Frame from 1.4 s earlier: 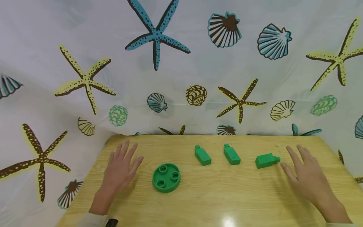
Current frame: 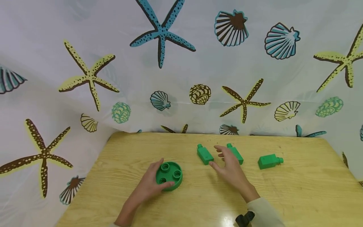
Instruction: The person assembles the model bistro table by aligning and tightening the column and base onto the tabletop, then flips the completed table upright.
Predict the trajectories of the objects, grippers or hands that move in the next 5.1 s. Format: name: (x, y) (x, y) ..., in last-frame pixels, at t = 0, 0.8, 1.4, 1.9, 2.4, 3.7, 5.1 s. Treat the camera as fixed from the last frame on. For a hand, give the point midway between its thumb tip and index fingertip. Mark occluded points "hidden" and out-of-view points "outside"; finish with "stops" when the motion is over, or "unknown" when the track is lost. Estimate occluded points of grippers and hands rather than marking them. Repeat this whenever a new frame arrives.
green round tabletop with three sockets: (169, 176) (176, 177) (187, 178) (196, 177) (203, 177) stops
green square leg with threaded tip: (205, 155) (205, 155) (215, 159) (223, 161) (222, 169) (215, 174) (209, 177)
left hand: (161, 164) (166, 169) (175, 170) (184, 169) (190, 170) stops
right hand: (199, 150) (193, 150) (203, 151) (209, 156) (209, 159) (200, 166) (198, 168)

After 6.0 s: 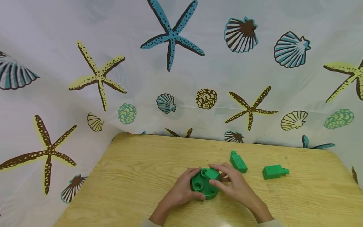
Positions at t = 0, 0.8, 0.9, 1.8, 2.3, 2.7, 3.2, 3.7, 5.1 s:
green round tabletop with three sockets: (204, 184) (205, 184) (205, 183) (205, 183) (204, 183) (205, 184) (205, 183) (207, 181) (212, 180)
green square leg with threaded tip: (211, 178) (217, 178) (217, 179) (218, 182) (217, 183) (216, 183) (216, 183) (216, 184) (202, 176)
green square leg with threaded tip: (239, 163) (239, 163) (239, 163) (239, 163) (239, 163) (239, 163) (239, 163) (240, 163) (234, 170)
left hand: (193, 174) (193, 173) (193, 173) (193, 173) (192, 173) (197, 170) (208, 173) (208, 174) (194, 165)
right hand: (197, 167) (206, 167) (207, 168) (205, 173) (204, 173) (221, 161) (224, 159) (225, 157) (221, 159)

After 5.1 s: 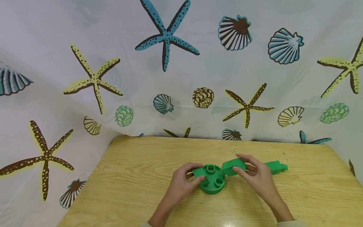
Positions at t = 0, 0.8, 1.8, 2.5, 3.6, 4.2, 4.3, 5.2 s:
green square leg with threaded tip: (233, 168) (226, 174) (223, 176) (221, 177) (217, 174) (219, 172) (220, 172) (224, 176)
right hand: (220, 157) (211, 163) (210, 166) (212, 167) (206, 165) (207, 161) (209, 161) (213, 168)

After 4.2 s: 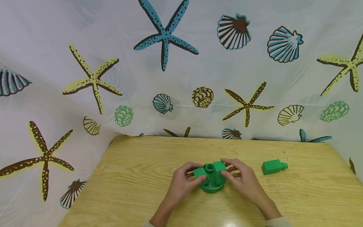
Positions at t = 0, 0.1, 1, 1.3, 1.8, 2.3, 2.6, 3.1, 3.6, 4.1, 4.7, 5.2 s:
green square leg with threaded tip: (201, 175) (201, 175) (201, 175) (201, 175) (201, 174) (201, 175) (202, 176) (200, 173) (201, 169) (203, 158) (206, 156) (208, 155)
green square leg with threaded tip: (219, 171) (220, 171) (224, 175) (223, 175) (223, 176) (223, 176) (223, 176) (225, 176) (224, 178) (212, 177) (204, 173) (200, 172)
green square leg with threaded tip: (273, 166) (273, 166) (273, 166) (273, 166) (273, 166) (273, 166) (273, 166) (273, 166) (273, 168) (271, 170) (263, 167) (257, 168)
left hand: (193, 164) (193, 165) (193, 165) (193, 165) (193, 165) (193, 165) (199, 167) (215, 169) (213, 169) (205, 169) (198, 167) (193, 164)
right hand: (207, 160) (209, 161) (212, 167) (210, 167) (208, 168) (213, 165) (224, 159) (241, 156) (249, 159) (249, 162) (243, 157) (236, 154)

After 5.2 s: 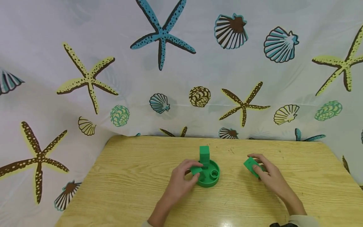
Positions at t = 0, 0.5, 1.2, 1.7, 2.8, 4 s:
green square leg with threaded tip: (254, 167) (244, 168) (228, 169) (222, 171) (221, 172) (219, 175)
right hand: (233, 154) (223, 158) (216, 159) (211, 162) (208, 165) (209, 167)

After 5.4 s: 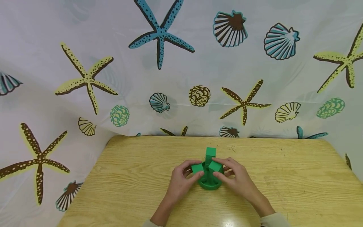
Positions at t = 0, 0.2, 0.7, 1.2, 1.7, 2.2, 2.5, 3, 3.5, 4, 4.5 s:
green round tabletop with three sockets: (209, 177) (210, 176) (211, 176) (211, 176) (210, 176) (210, 176) (210, 176) (211, 176) (211, 178) (214, 172) (214, 164)
green square leg with threaded tip: (199, 171) (198, 171) (199, 171) (199, 171) (199, 171) (199, 172) (198, 172) (200, 173) (200, 175) (200, 158) (200, 148)
green square leg with threaded tip: (215, 170) (216, 169) (220, 169) (222, 171) (222, 173) (222, 174) (222, 174) (222, 174) (222, 174) (222, 157) (223, 146)
left hand: (191, 161) (192, 161) (191, 161) (191, 161) (192, 161) (192, 162) (192, 162) (191, 166) (192, 170) (191, 160) (190, 158)
right hand: (201, 160) (202, 160) (210, 161) (212, 162) (209, 166) (207, 167) (207, 166) (205, 168) (205, 170) (208, 164) (211, 157)

